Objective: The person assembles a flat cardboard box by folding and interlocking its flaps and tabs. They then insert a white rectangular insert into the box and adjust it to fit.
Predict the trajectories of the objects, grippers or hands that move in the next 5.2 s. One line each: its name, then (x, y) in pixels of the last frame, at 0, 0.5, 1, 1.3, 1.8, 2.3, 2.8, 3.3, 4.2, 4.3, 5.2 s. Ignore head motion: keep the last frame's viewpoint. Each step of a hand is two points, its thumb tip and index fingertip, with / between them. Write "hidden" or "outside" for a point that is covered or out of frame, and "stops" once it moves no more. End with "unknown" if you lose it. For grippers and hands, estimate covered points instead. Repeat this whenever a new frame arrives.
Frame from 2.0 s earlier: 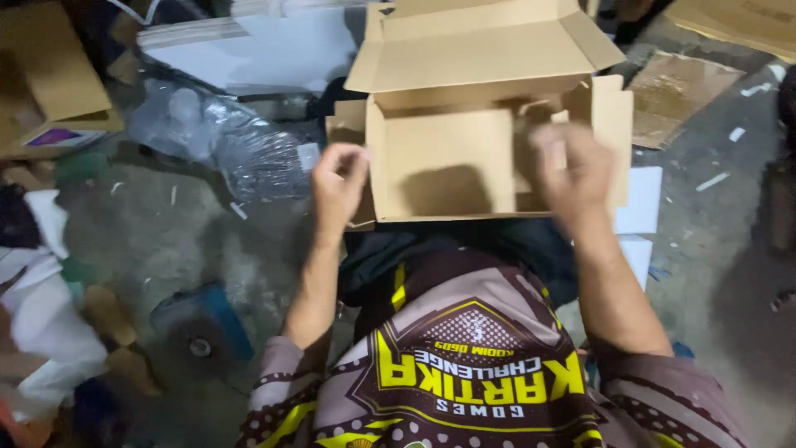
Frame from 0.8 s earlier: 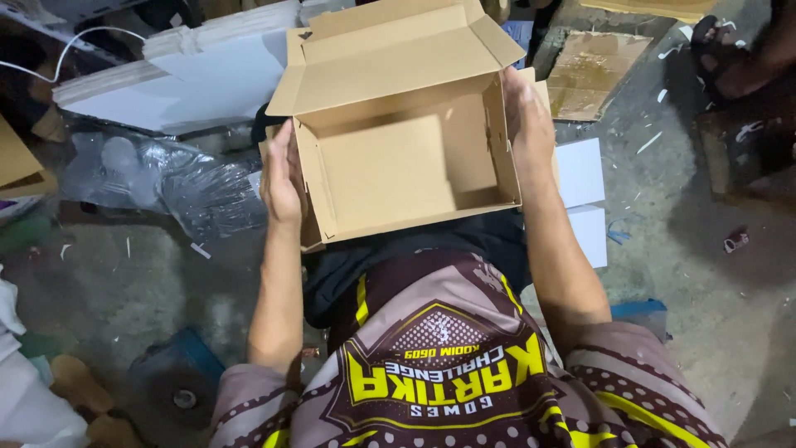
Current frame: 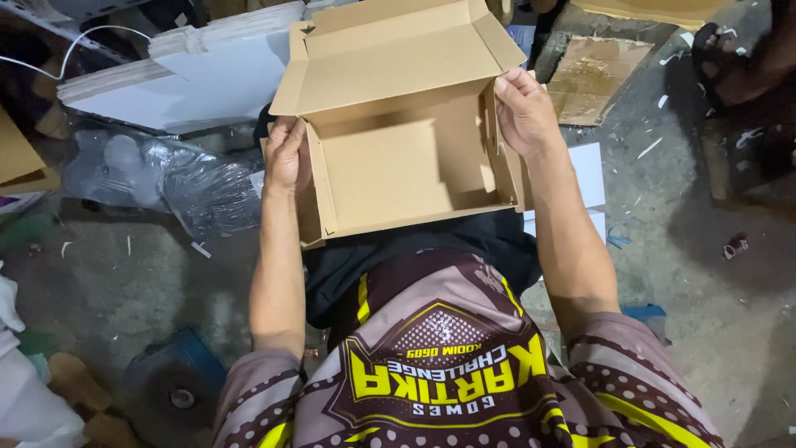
brown and white folding cardboard box: (402, 134) (408, 129) (411, 122) (412, 117) (415, 119) (406, 119) (380, 127) (331, 134) (340, 160) (349, 146) (367, 125)
left hand: (301, 127)/(303, 114) (286, 166)/(290, 161) (335, 227)/(326, 229) (325, 215)/(321, 221) (290, 133)/(274, 112) (288, 138)/(277, 125) (263, 168)/(257, 168) (243, 213)/(242, 210) (301, 256)/(295, 235) (321, 250)/(311, 231) (360, 235)/(320, 192)
right hand: (499, 84)/(499, 81) (543, 126)/(542, 137) (514, 191)/(523, 196) (519, 187)/(526, 193) (478, 195)/(487, 173) (323, 245)/(333, 199) (330, 235)/(340, 235) (329, 240)/(340, 247) (412, 195)/(416, 187) (428, 170)/(425, 161) (493, 123)/(484, 102)

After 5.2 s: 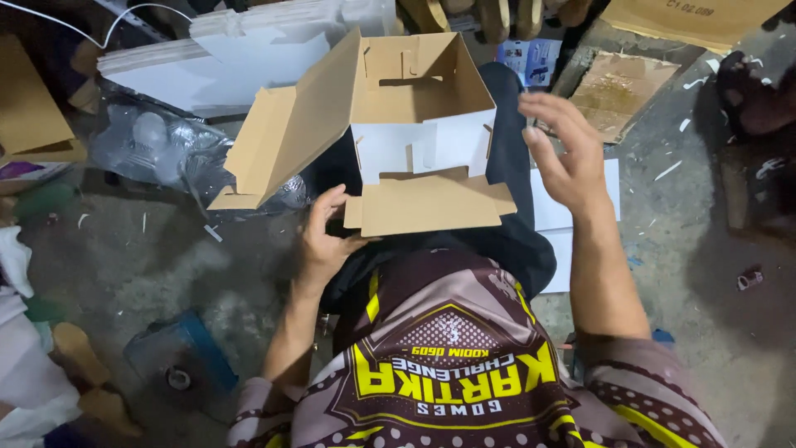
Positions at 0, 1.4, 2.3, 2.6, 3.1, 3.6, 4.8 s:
brown and white folding cardboard box: (396, 127) (390, 123) (402, 119) (396, 119) (403, 108) (395, 115) (389, 102)
left hand: (378, 237)/(342, 190) (348, 179)/(331, 189) (417, 132)/(419, 122) (419, 128)/(424, 116) (431, 114)/(436, 105) (434, 110)/(439, 91) (369, 152)/(365, 137)
right hand: (528, 135)/(521, 113) (445, 152)/(441, 131) (471, 134)/(460, 115) (466, 120)/(458, 80) (367, 210)/(356, 166) (448, 135)/(459, 110) (441, 108)/(428, 71)

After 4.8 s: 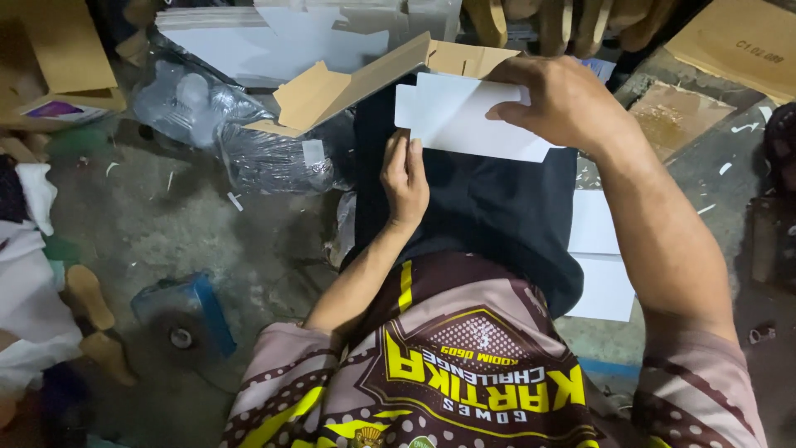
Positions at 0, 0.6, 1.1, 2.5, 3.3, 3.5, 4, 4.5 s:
brown and white folding cardboard box: (448, 100) (452, 101) (475, 108) (463, 103) stops
left hand: (418, 145)/(415, 130) (410, 150)/(414, 138) (467, 122)/(484, 57) (471, 114)/(468, 92) (509, 116)/(509, 98) (509, 118)/(509, 99) (506, 120)/(506, 104) (505, 115)/(509, 107)
right hand: (501, 113)/(495, 75) (502, 115)/(499, 81) (499, 113)/(493, 79) (533, 161)/(536, 135) (534, 151)/(564, 128) (536, 148)/(547, 127) stops

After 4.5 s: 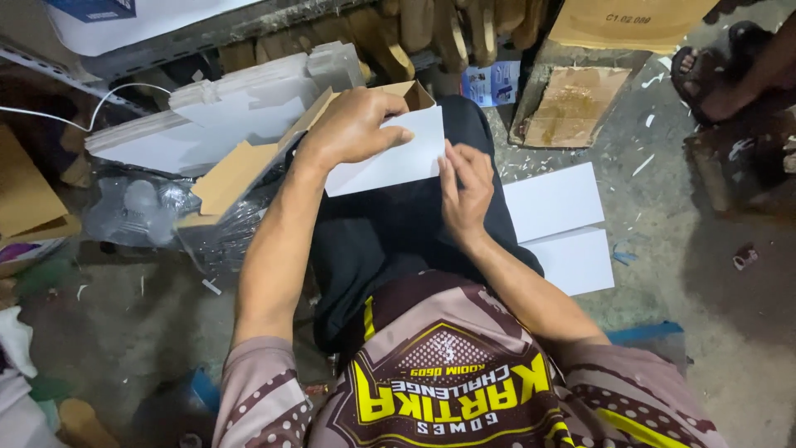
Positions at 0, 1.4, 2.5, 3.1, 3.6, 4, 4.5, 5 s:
brown and white folding cardboard box: (361, 137) (339, 139) (351, 138) stops
left hand: (402, 138)/(404, 130) (339, 178)/(308, 158) (332, 156)/(328, 156) (342, 169)/(330, 167) (337, 163)/(333, 165) (329, 153)/(325, 150) (327, 154)/(325, 143) (345, 144)/(326, 122)
right hand: (441, 158)/(443, 142) (414, 105)/(403, 97) (418, 108)/(405, 103) (416, 108)/(402, 103) (416, 108)/(401, 101) (415, 110)/(401, 103) (418, 113)/(405, 110) (411, 124)/(407, 104)

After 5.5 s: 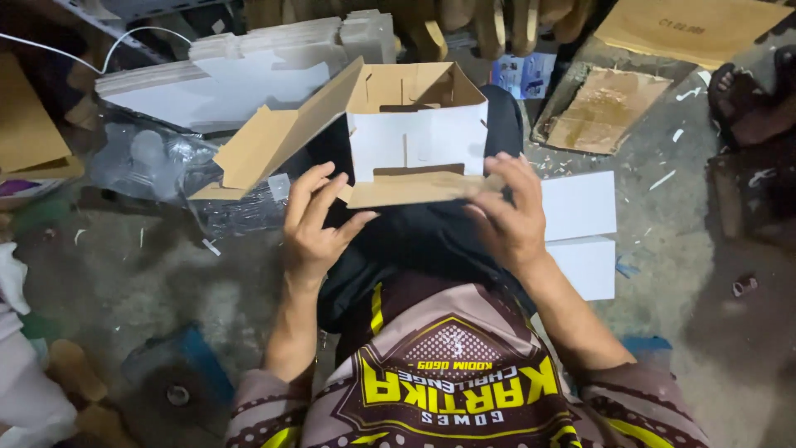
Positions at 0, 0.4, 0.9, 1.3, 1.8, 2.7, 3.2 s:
left hand: (376, 209)/(345, 175) (366, 200)/(309, 170) (361, 193)/(334, 171) (363, 198)/(347, 182) (360, 201)/(358, 188) (360, 206)/(364, 202) (364, 219)/(362, 211)
right hand: (464, 201)/(469, 196) (485, 183)/(510, 162) (486, 181)/(493, 165) (490, 188)/(499, 171) (488, 193)/(489, 181) (487, 201)/(484, 191) (488, 205)/(486, 194)

